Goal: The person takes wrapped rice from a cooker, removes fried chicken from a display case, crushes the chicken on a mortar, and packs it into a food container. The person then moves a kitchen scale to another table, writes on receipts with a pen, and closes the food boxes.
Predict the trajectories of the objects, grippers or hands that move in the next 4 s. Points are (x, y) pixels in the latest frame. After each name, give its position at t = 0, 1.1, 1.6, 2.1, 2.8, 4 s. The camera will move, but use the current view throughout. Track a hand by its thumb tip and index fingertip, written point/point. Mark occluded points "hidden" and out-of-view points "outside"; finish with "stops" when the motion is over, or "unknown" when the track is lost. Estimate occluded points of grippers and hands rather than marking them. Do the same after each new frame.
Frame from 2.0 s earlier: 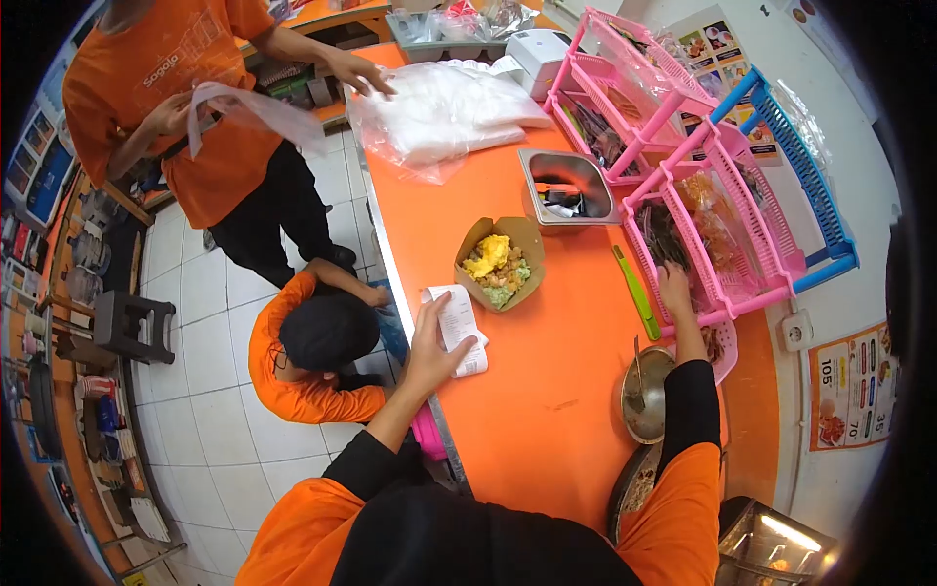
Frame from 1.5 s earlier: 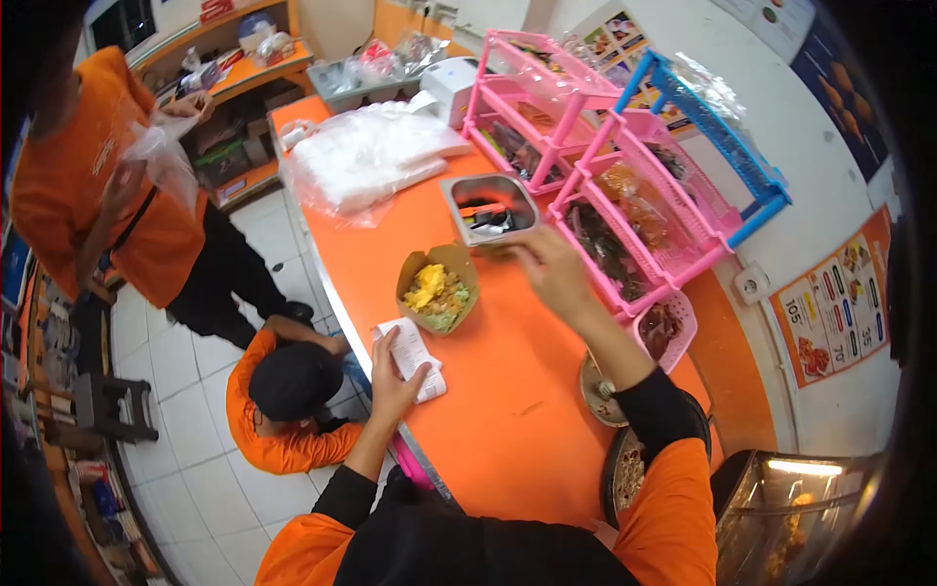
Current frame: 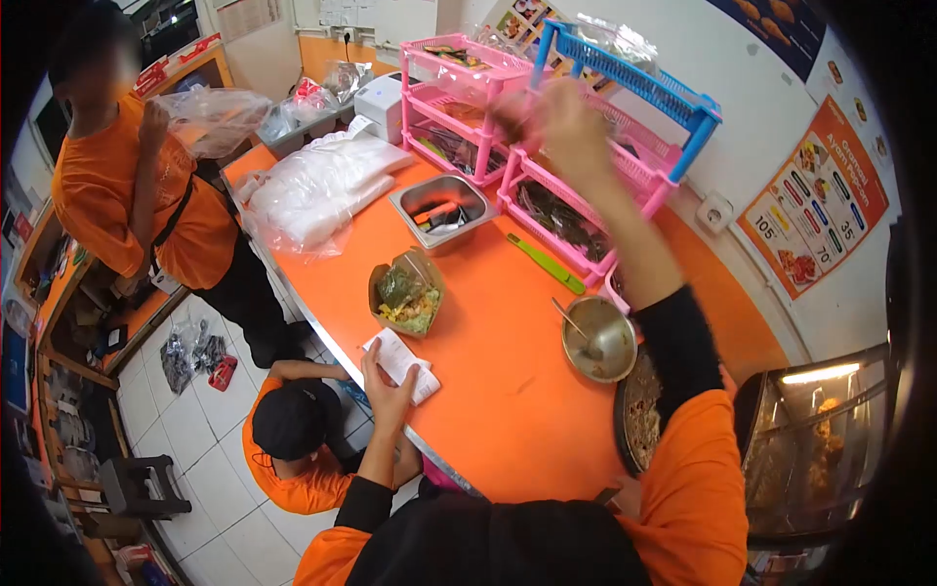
short white paper receipt: (403, 366) (468, 469) (456, 462) (424, 365) (458, 317) (458, 317)
dark red sauce packet: (511, 117) (383, 265) (383, 265) (383, 265) (383, 265) hidden
left hand: (416, 369)/(380, 341) (482, 468)/(485, 456) (442, 462)/(447, 447) (404, 335)/(389, 328) (445, 286)/(442, 283) (479, 355)/(451, 305)
right hand: (541, 106)/(546, 101) (526, 524)/(518, 502) (460, 440)/(459, 419) (432, 376)/(442, 352) (464, 367)/(470, 354) (491, 352)/(494, 350)

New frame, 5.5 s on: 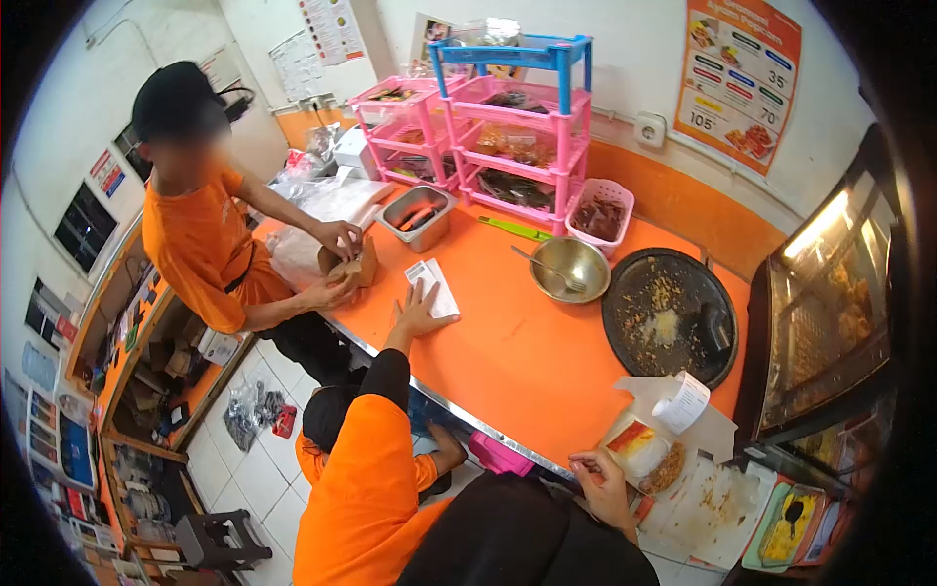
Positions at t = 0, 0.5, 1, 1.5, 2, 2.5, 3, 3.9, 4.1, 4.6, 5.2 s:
black pen: hidden hidden hidden hidden hidden (416, 238) (393, 236) (442, 273) (444, 274) (468, 285) (712, 442)
right hand: (576, 466)/(574, 459) (552, 341)/(554, 336) (544, 298)/(547, 299) (512, 290)/(515, 294) (432, 223)/(443, 232) (423, 238)/(433, 223) (415, 227)/(404, 230) (426, 280)/(436, 287) (429, 278)/(440, 286) (451, 282)/(456, 287) (687, 407)/(680, 397)

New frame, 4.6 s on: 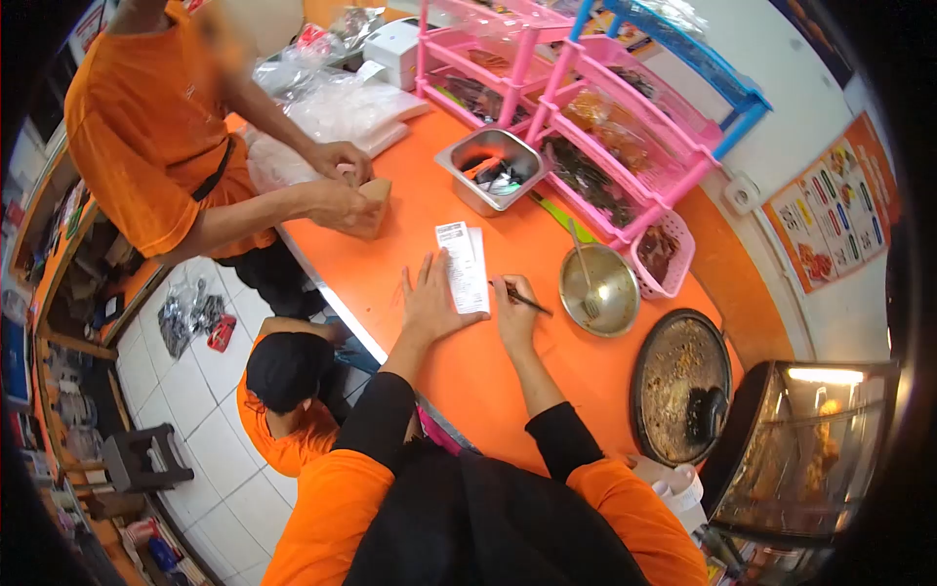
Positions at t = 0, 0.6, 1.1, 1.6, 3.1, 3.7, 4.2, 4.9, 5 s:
long white paper receipt: (679, 488) (679, 488) (675, 505) (607, 560) (525, 417) stops
black pen: (521, 297) (626, 521) (636, 477) (638, 548) (519, 439) (564, 416) (537, 417) (549, 434) (537, 417)
left hand: (484, 318)/(440, 252) (510, 323)/(497, 299) (662, 540)/(664, 529) (566, 508)/(583, 499) (531, 399)/(531, 382) (514, 478)/(532, 412) (515, 479)/(526, 404) stops
right hand: (495, 280)/(498, 287) (705, 529)/(701, 517) (684, 534)/(682, 524) outside (519, 478)/(537, 471) (564, 447)/(558, 439) (527, 432)/(535, 446) (543, 448)/(550, 462) (547, 433)/(551, 437)

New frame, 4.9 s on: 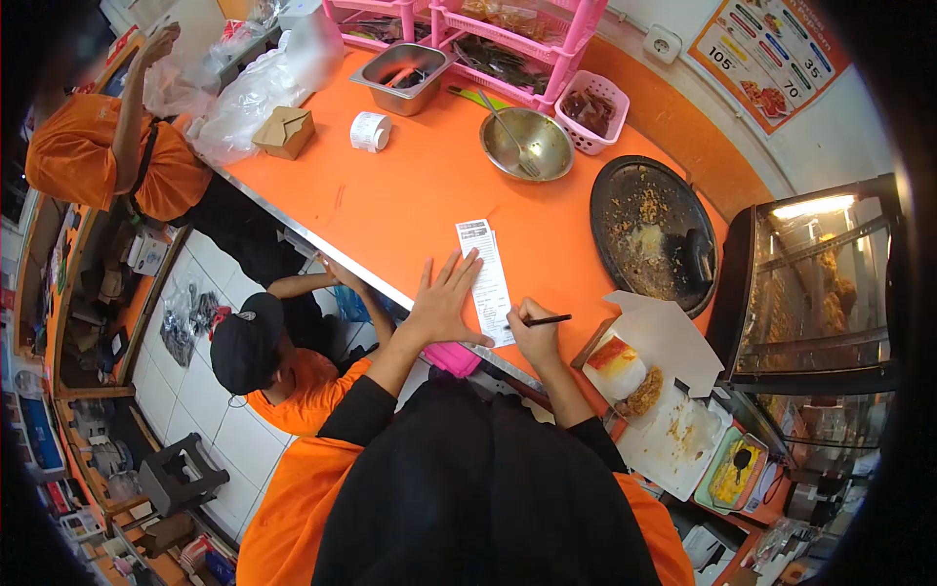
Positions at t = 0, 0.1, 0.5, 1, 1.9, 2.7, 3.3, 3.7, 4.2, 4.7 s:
black pen: (539, 322) (521, 306) (495, 279) (527, 277) stops
red takeaway box of chicken and rice: (625, 371) (625, 371) (625, 371) (631, 367) (612, 360) (604, 363) (603, 355) (602, 356) (603, 362) (606, 367)
left hand: (488, 347)/(476, 261) (488, 347)/(477, 261) (486, 350)/(477, 264) (635, 331)/(636, 267) (646, 308)/(639, 315) (598, 407)/(608, 389) (615, 399)/(626, 358) (609, 389)/(622, 342) (605, 364)/(596, 331) (622, 371)/(602, 336)
right hand: (511, 308)/(523, 322) (506, 286)/(511, 289) (509, 291)/(507, 267) (706, 365)/(733, 358) (709, 328)/(694, 315) (647, 418)/(652, 389) (677, 374)/(670, 354) (678, 369)/(668, 351) (674, 379)/(665, 357) (663, 392)/(663, 362)

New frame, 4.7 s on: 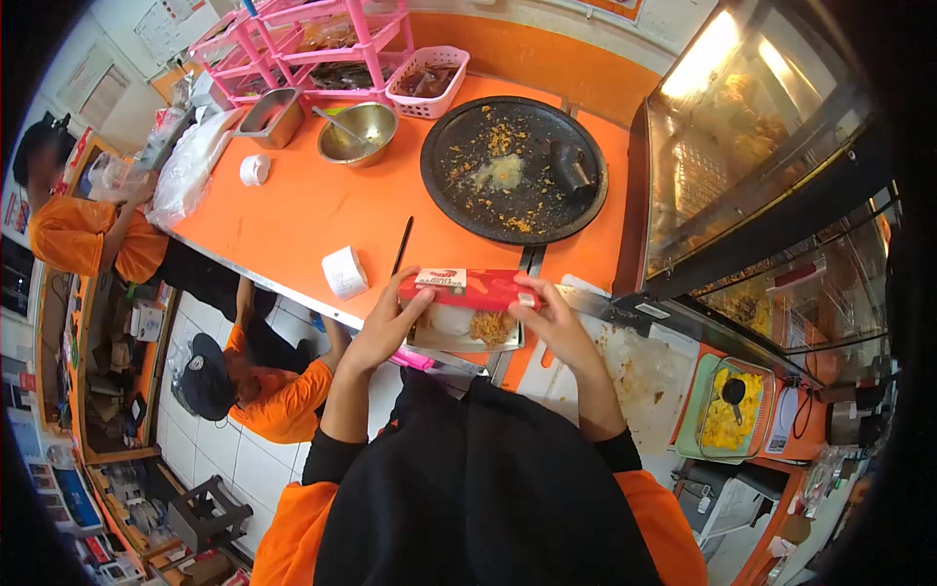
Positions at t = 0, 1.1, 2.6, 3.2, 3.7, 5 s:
long white paper receipt: (346, 272) (346, 272) (296, 239) (289, 237) stops
red takeaway box of chicken and rice: (467, 308) (450, 299) (309, 198) (277, 187) stops
left hand: (428, 297)/(417, 270) (403, 328)/(409, 324) (295, 274)/(277, 227) (240, 350)/(230, 345) (391, 520)/(399, 526) (220, 530)/(225, 532)
right hand: (511, 314)/(517, 283) (467, 349)/(459, 297) (281, 217)/(295, 193) (255, 225)/(266, 202) (378, 482)/(382, 475) (146, 468)/(151, 464)

